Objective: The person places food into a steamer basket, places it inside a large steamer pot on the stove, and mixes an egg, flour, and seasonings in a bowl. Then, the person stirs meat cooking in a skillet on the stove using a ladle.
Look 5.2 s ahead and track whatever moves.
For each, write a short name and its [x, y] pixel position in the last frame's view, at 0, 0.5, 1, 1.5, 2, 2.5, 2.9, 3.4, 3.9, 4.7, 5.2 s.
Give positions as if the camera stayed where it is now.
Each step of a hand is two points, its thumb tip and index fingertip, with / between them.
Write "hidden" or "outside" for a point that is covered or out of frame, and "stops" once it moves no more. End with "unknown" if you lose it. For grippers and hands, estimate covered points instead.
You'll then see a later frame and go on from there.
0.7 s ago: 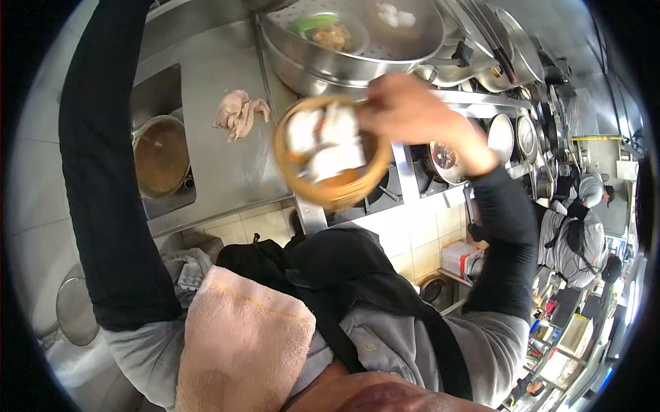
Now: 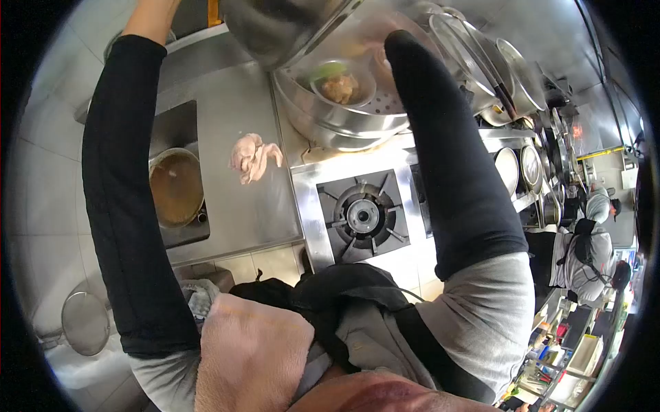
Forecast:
domed steel steamer lid: hidden outside [349, 22] [344, 26] stops
stack of bamboo baskets with dumplings: hidden [485, 384] [485, 384] [485, 384] [485, 384] [485, 384] [484, 382] [478, 370] [479, 381] [479, 399] [490, 401]

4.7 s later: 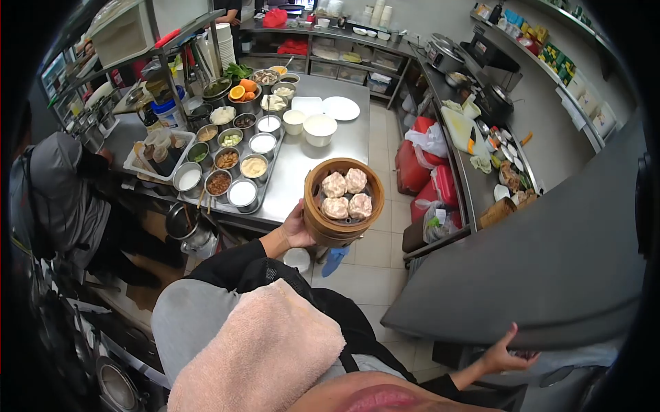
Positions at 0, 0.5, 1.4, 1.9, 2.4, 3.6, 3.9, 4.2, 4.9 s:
gray refrigerator door: [536, 268] [497, 181] [518, 93] [518, 93] hidden [515, 266] stops
left hand: [303, 196]/[338, 197] [318, 187]/[352, 201] unknown
right hand: [519, 326]/[539, 350] [367, 275]/[460, 257] unknown

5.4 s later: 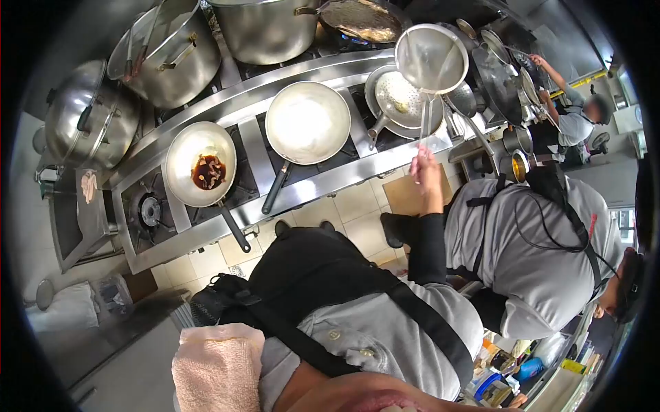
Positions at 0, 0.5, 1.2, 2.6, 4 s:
long-handled mesh strainer: [431, 59] [369, 12] [392, 19] [391, 13] [369, 13]
fried meat pieces: [363, 31] [363, 31] [363, 31] [363, 31] [365, 10]
left hand: [241, 332]/[231, 343] [260, 319]/[244, 340] [299, 299]/[288, 312] [283, 317]/[273, 316] [294, 306]/[272, 307]
right hand: [421, 149]/[417, 144] [421, 76]/[418, 64] [421, 54]/[418, 54] [413, 43]/[410, 46] [397, 62]/[392, 62]

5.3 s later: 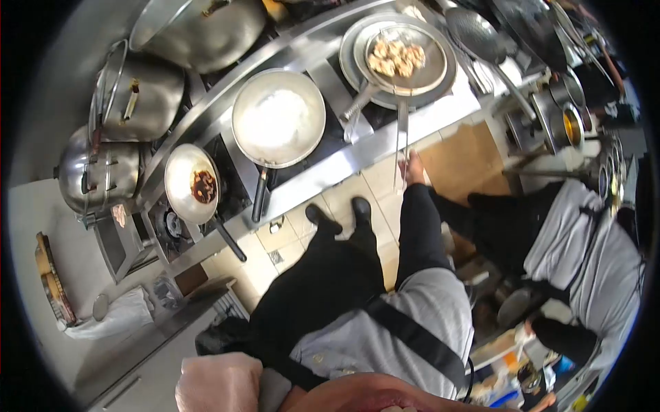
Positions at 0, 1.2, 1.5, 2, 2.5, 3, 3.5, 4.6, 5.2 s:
long-handled mesh strainer: [404, 59] [408, 56] [355, 26] [200, 171] [188, 172] [279, 61] [406, 56] [390, 56] [390, 56]
frying pan with dark sauce: [192, 183] [192, 183] [190, 188] [182, 208] [182, 202] [183, 202] [172, 220] [158, 232] [158, 232]
fried meat pieces: [396, 58] [369, 71] [227, 110] [174, 221] [174, 229] [179, 219] [175, 229] [164, 231] [164, 231]
left hand: [223, 353]/[228, 359] [231, 251]/[245, 248] [219, 244]/[233, 241] [209, 262]/[221, 260] [205, 269]/[215, 266] [210, 264]/[215, 266] [204, 277]/[204, 278] [216, 269]/[222, 266] [223, 271]/[231, 267]
right hand: [411, 150]/[410, 150] [399, 148]/[394, 147] [353, 205]/[348, 197] [247, 266]/[247, 262] [232, 275]/[230, 264] [300, 235]/[302, 223] [387, 156]/[388, 154] outside outside

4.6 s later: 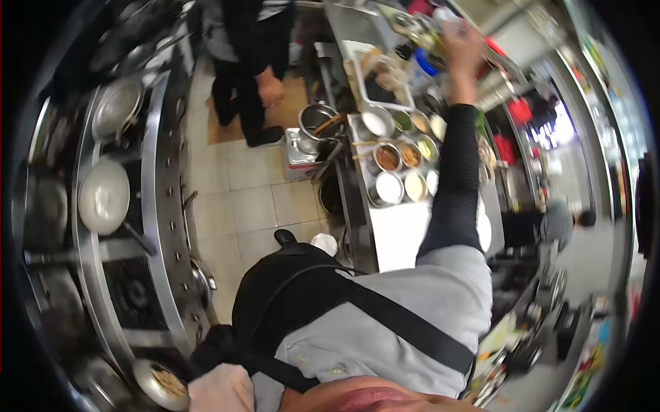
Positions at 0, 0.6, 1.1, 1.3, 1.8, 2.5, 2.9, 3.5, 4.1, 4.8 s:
frying pan with dark sauce: [163, 383] [163, 383] [163, 383] [163, 383] [163, 383] [163, 383] [163, 383] [163, 383] [166, 394] [174, 394]
fried meat pieces: [168, 381] [168, 381] [168, 381] [168, 381] [168, 381] [168, 381] [168, 381] [168, 381] [171, 390] [181, 393]
red stick lighter: [493, 45] [357, 111] [266, 173] [182, 305] [167, 363] [256, 134] [504, 60] hidden hidden [523, 105]
left hand: [194, 327]/[199, 325] [212, 333]/[219, 329] [205, 338]/[205, 333] [208, 335]/[206, 332] [263, 359]/[270, 348] [226, 323]/[233, 320] [220, 296]/[225, 306] [217, 390]/[215, 376] [203, 385]/[204, 374] [314, 334]/[324, 334]
right hand: [444, 25]/[449, 23] [422, 18]/[427, 20] [278, 180]/[276, 170] [198, 290]/[188, 281] [170, 355]/[170, 347] [279, 147]/[281, 136] [470, 61]/[486, 52] [315, 42]/[316, 37] [211, 288]/[199, 281] [224, 355]/[225, 356]

